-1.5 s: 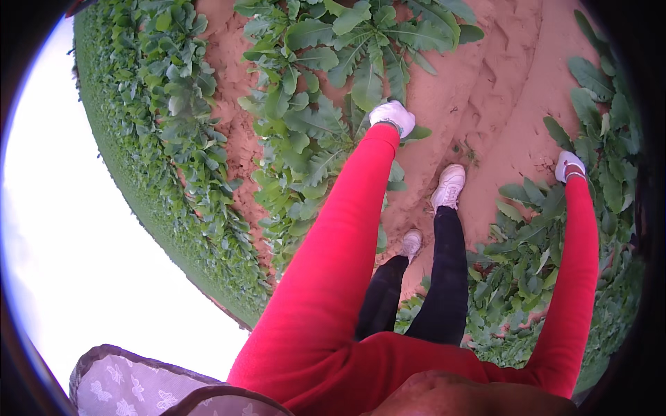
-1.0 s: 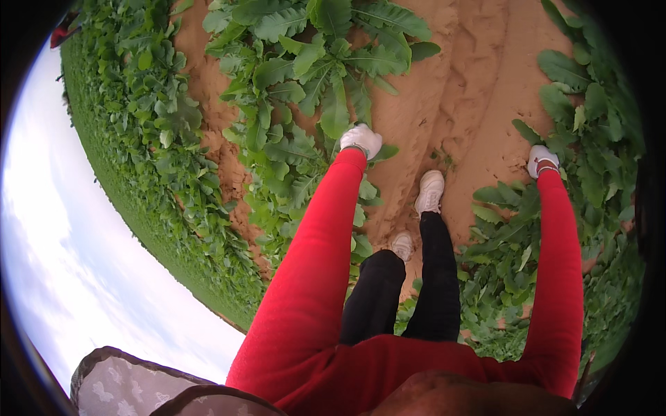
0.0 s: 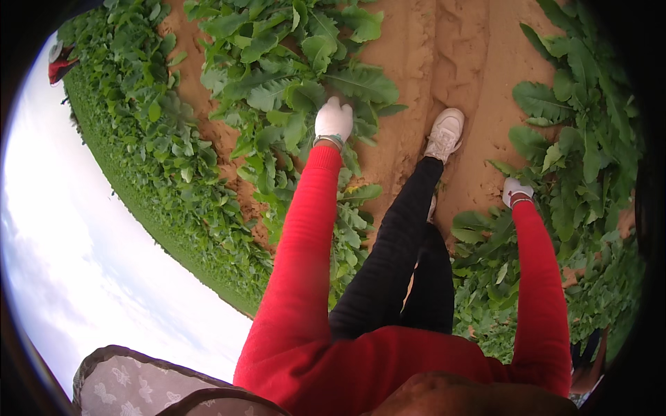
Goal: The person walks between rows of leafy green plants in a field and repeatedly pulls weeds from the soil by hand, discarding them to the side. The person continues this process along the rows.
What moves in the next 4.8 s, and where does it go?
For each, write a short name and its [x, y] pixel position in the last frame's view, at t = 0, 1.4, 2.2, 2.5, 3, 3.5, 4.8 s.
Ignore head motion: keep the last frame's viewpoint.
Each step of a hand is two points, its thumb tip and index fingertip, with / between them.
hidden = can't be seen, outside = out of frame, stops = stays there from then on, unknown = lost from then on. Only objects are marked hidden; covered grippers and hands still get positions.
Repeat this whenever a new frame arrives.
left hand: [347, 105]/[339, 105] [351, 120]/[341, 120] [342, 133]/[340, 132] [373, 91]/[372, 91] [348, 67]/[344, 66] [408, 17]/outside outside
right hand: [507, 188]/[513, 189] [506, 188]/[507, 187] [504, 190]/[506, 185] [504, 186]/[507, 184] [504, 184]/[507, 183] [503, 181]/[506, 178] [476, 166]/[477, 169]

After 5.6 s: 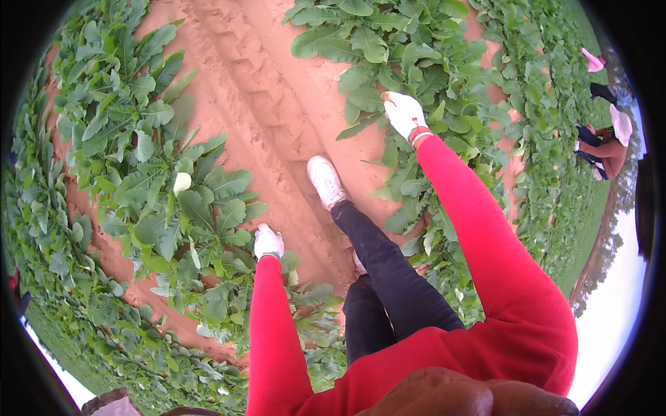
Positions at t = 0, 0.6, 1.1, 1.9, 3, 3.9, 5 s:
left hand: [278, 233]/[263, 228] [282, 240]/[267, 236] [284, 243]/[270, 239] [286, 244]/[273, 239] [291, 239]/[273, 239] [176, 53]/[173, 57] [130, 82]/[127, 89]
right hand: [387, 103]/[382, 99] [386, 92]/[389, 95] [351, 41]/[356, 44] [377, 55]/[383, 57] [337, 38]/[338, 38] [338, 58]/[340, 59] outside

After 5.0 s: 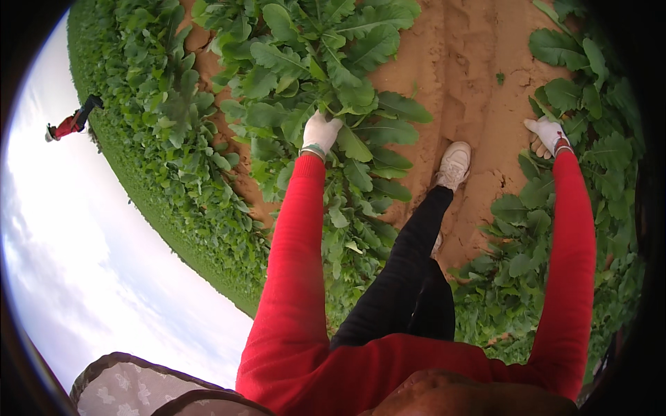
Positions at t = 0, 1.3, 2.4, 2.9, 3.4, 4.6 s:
thin grassy weed: hidden [326, 113] [318, 117] [413, 23] [425, 47] [425, 47]
left hand: [339, 122]/[330, 111] [340, 120]/[335, 117] [344, 113]/[340, 111] [391, 57]/[384, 39] [428, 76]/[416, 77] [467, 61]/[460, 53]

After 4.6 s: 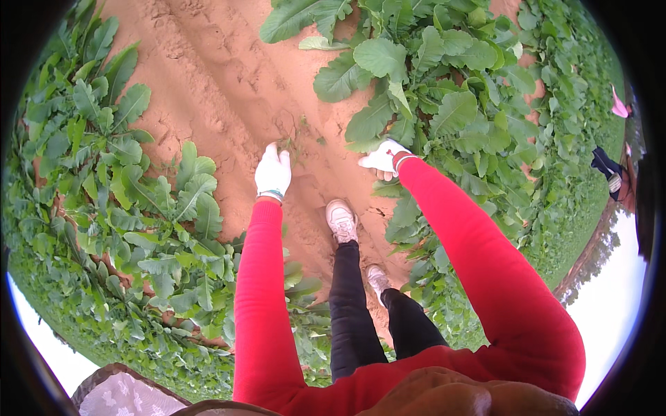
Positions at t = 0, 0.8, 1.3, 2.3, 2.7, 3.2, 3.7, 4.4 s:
left hand: [283, 151]/[276, 146] [183, 173]/[180, 169] [187, 166]/[189, 170] [217, 170]/[218, 169] [137, 270]/[142, 259] [135, 340]/[140, 335] [105, 257]/[110, 257] unknown
right hand: [362, 162]/[372, 166] [369, 161]/[381, 166] [372, 167]/[379, 172] [327, 208]/[332, 205] [352, 175]/[359, 175] [436, 138]/[432, 143] [495, 52]/[500, 57] unknown

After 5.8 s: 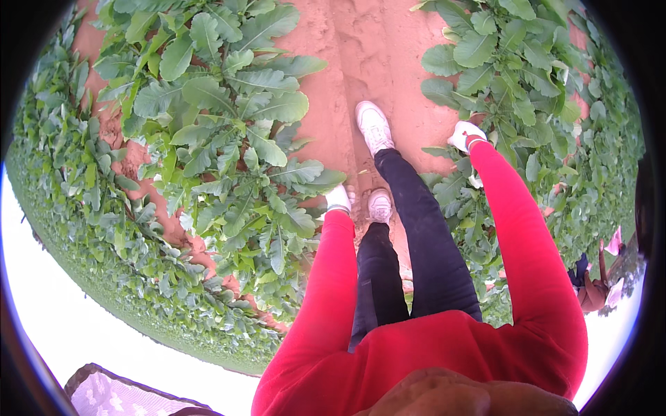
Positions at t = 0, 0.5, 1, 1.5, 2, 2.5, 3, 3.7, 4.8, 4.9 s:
small grass tuft: hidden [314, 69] [364, 61] [364, 61] [364, 61] [364, 61] [364, 61] hidden hidden hidden
long-stemmed weed with pale root: hidden hidden [426, 110] [381, 81] stops
thin green weed sprig: hidden hidden hidden hidden [223, 74] [340, 17] outside stops
left hand: [340, 176]/[344, 180] [314, 74]/[304, 65] [243, 68]/[245, 63] [244, 69]/[239, 66] [243, 65]/[238, 71] [303, 22]/[294, 7] [269, 27]/[263, 32] [253, 28]/[249, 34] [250, 21]/[245, 22] [256, 32]/[255, 32]
right hand: [449, 141]/[456, 138] [456, 143]/[459, 143] [442, 115]/[446, 110] [443, 24]/[453, 37] [437, 31]/[451, 39] [437, 32]/[449, 39] [435, 34]/[444, 38] [435, 35]/[443, 42] [433, 43]/[445, 52] [435, 45]/[450, 59]

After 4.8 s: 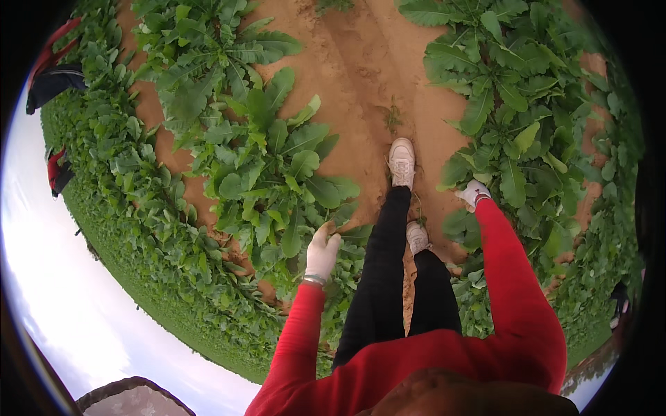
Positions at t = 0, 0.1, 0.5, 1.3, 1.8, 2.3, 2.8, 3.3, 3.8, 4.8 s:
bushy feathery-leaved weed: [333, 4] [333, 4] [333, 4] [333, 4] [333, 4] [333, 4] [320, 26] [323, 24] [332, 12] [332, 12]
left hand: [335, 236]/[330, 225] [339, 238]/[336, 228] [351, 237]/[352, 229] [350, 192]/[350, 187] [361, 92]/[359, 89] [369, 22]/[363, 10] [348, 23]/[347, 26] [336, 35]/[322, 31] [258, 169]/[264, 171] [192, 56]/[203, 56]
right hand: [455, 191]/[465, 193] [455, 196]/[467, 204] [420, 172]/[424, 175] [412, 32]/[421, 36] [420, 37]/[436, 50] [426, 43]/[438, 55] [426, 50]/[436, 58] [427, 48]/[439, 56] [432, 53]/[439, 54] [579, 93]/[582, 98]

